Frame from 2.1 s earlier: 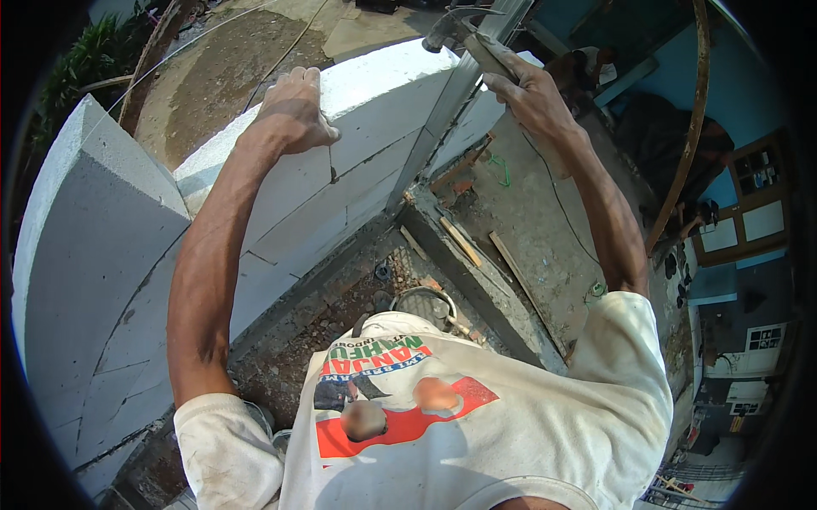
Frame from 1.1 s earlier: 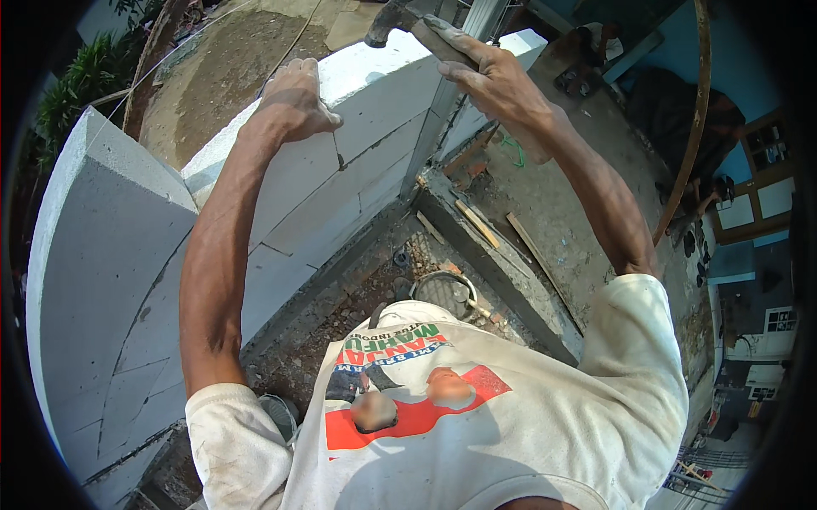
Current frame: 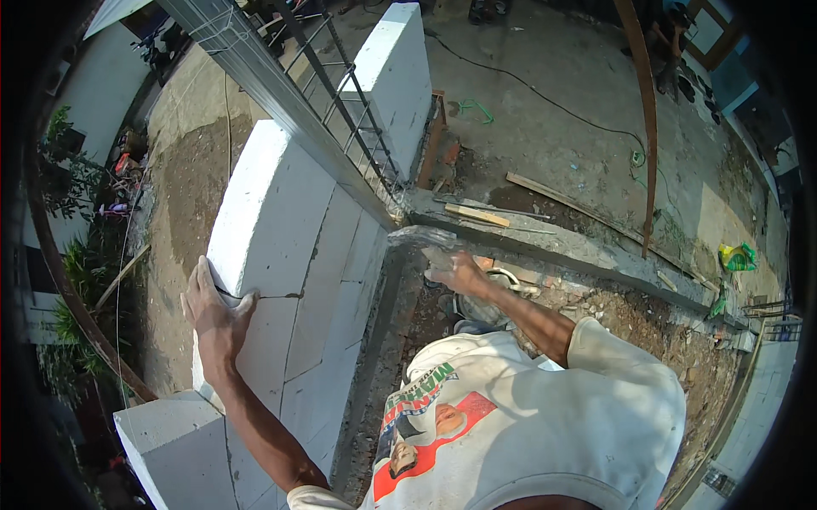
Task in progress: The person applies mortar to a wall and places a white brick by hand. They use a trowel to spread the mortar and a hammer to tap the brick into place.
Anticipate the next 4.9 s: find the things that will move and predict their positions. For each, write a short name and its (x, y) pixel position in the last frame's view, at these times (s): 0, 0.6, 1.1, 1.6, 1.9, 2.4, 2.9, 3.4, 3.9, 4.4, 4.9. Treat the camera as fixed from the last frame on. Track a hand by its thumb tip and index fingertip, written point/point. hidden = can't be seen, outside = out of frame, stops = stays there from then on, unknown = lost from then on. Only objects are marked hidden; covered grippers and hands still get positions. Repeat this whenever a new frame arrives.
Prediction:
claw hammer with wooden handle: (429, 242) (392, 57) (381, 65) (386, 82) stops
metal trowel with wooden handle: hidden hidden hidden (518, 288) (518, 288) (518, 288) (506, 299) (497, 307) (415, 260) (294, 141) (297, 217)
left hand: (247, 300)/(198, 259) (402, 389)/(395, 380) (416, 383)/(410, 381) (416, 407)/(413, 401) (446, 424)/(425, 420) (460, 418)/(426, 421) (465, 417)/(434, 422) (462, 415)/(429, 421) (434, 405)/(425, 405) (419, 416)/(416, 418) (420, 417)/(418, 421)
right hand: (429, 274)/(431, 261) (395, 87)/(401, 64) (405, 109)/(412, 109) (536, 421)/(544, 418) (517, 384)/(521, 380) (527, 285)/(534, 285) (516, 306)/(519, 304) (493, 323)/(499, 316) (436, 315)/(431, 303) (323, 196)/(320, 173) (353, 271)/(342, 254)

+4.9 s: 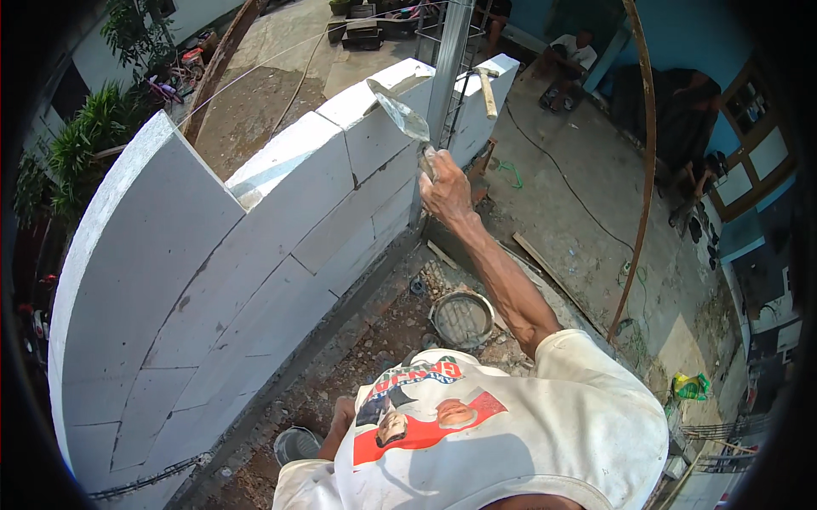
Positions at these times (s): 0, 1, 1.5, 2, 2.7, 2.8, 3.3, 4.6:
metal trowel with wooden handle: (407, 122) (307, 230) (307, 156) (418, 320) (474, 326) (467, 326) (455, 304) (329, 111)
left hand: (360, 396)/(354, 401) (365, 396)/(355, 403) (357, 380)/(352, 386) (372, 401)/(370, 409) (415, 450)/(383, 455) (416, 450)/(384, 451) (407, 420)/(382, 421) (359, 398)/(360, 408)
right hand: (422, 179)/(424, 161) (336, 247)/(342, 264) (338, 219)/(340, 194) (434, 340)/(436, 336) (472, 335)/(472, 340) (466, 337)/(467, 342) (461, 323)/(460, 322) (382, 133)/(380, 123)

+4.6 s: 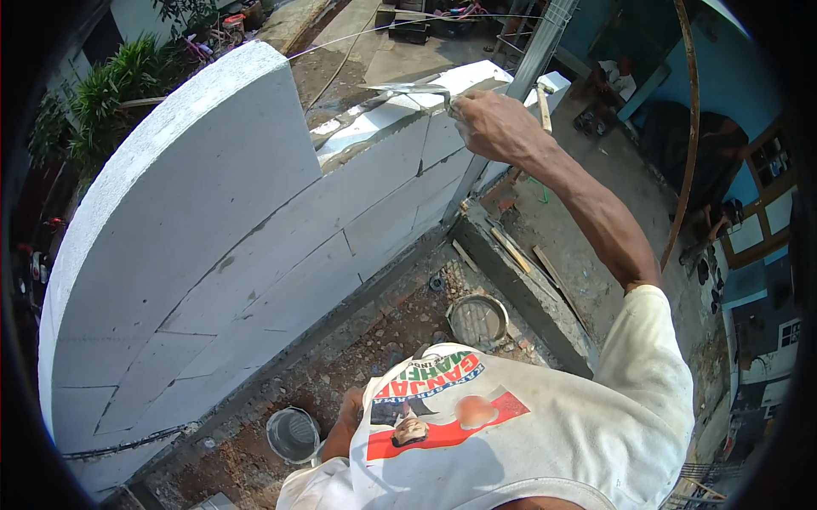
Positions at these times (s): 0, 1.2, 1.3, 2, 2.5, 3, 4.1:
metal trowel with wooden handle: (416, 92) (489, 340) (491, 344) (477, 326) (514, 116) (460, 81) (486, 347)
left hand: (370, 386)/(367, 396) (400, 420)/(380, 416) (404, 421)/(384, 416) (412, 419)/(387, 414) (393, 366)/(383, 366) (362, 394)/(360, 400) (410, 422)/(375, 400)
right hand: (470, 125)/(466, 115) (488, 353)/(487, 355) (489, 354)/(488, 355) (477, 340)/(476, 340) (521, 172)/(518, 172) (492, 121)/(495, 120) (483, 354)/(482, 357)

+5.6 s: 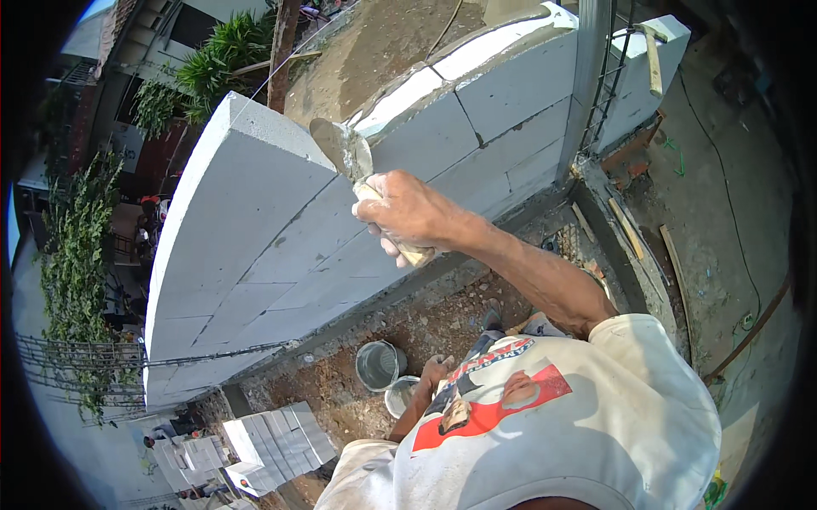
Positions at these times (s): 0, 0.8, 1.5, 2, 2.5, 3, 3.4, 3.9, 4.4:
metal trowel with wooden handle: (352, 157) (305, 170) (543, 288) (589, 327) (601, 303) stops
left hand: (453, 358)/(448, 362) (455, 375)/(453, 380) (446, 377)/(441, 380) (475, 369)/(458, 338) (459, 361)/(446, 325) (461, 346)/(452, 307) (453, 345)/(453, 306) (466, 341)/(467, 316) (468, 347)/(476, 325)
right hand: (361, 211)/(372, 219) (316, 253)/(324, 228) (529, 316)/(540, 305) (581, 336)/(588, 335) (594, 325)/(603, 320) (583, 339)/(596, 342) (481, 411)/(487, 422) (537, 412)/(528, 417) (547, 407)/(539, 407)

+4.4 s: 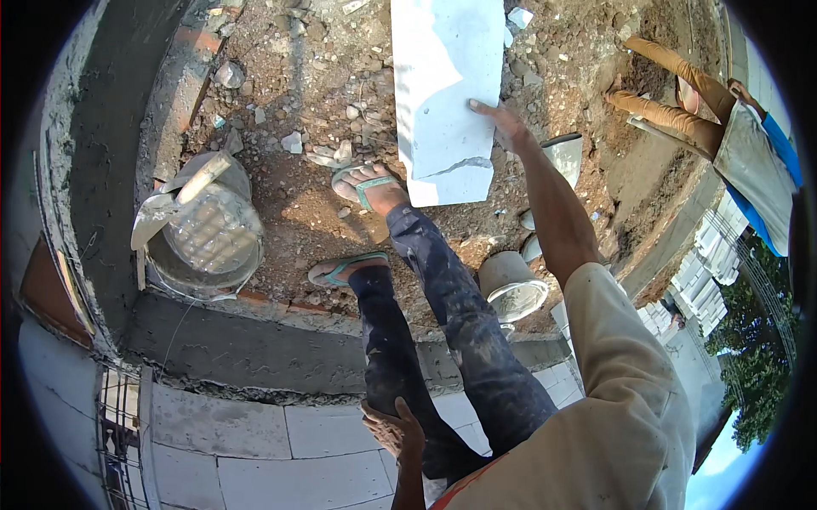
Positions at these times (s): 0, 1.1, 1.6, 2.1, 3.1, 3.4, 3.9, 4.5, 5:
white lightweight brick: (447, 79) (394, 182) outside outside hidden hidden outside hidden hidden
left hand: (398, 402)/(363, 404) (396, 390)/(366, 396) (414, 506)/outside outside unknown
right hand: (467, 102)/(470, 100) (454, 174)/(468, 118) (459, 473)/(367, 466) unknown

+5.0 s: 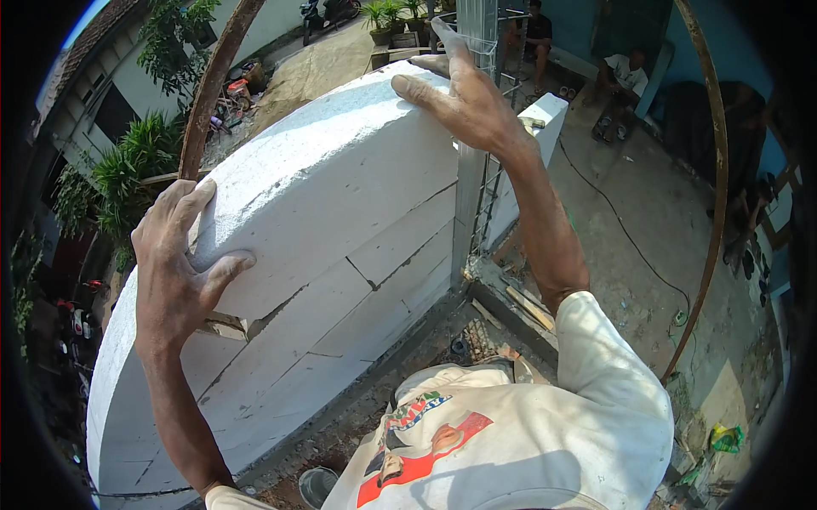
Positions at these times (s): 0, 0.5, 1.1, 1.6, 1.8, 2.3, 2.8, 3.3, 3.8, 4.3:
white lightweight brick: (334, 178) (331, 184) (304, 200) (295, 217) (288, 218) (295, 222) (302, 208) (293, 206) stops
left hand: (250, 273)/(208, 190) (233, 253)/(194, 199) (220, 267)/(168, 190) (200, 313)/(162, 223) (193, 327)/(148, 237) (198, 334)/(152, 240) (191, 319)/(158, 237) (195, 345)/(153, 245) (191, 223)/(184, 182) (208, 233)/(188, 167)
right hand: (395, 92)/(439, 34) (414, 167)/(453, 105) (396, 167)/(421, 119) (394, 174)/(409, 116) (408, 192)/(404, 121) (412, 192)/(403, 134) (415, 190)/(403, 136) (440, 166)/(455, 107) (517, 143)/(537, 142) (521, 156)/(542, 148)

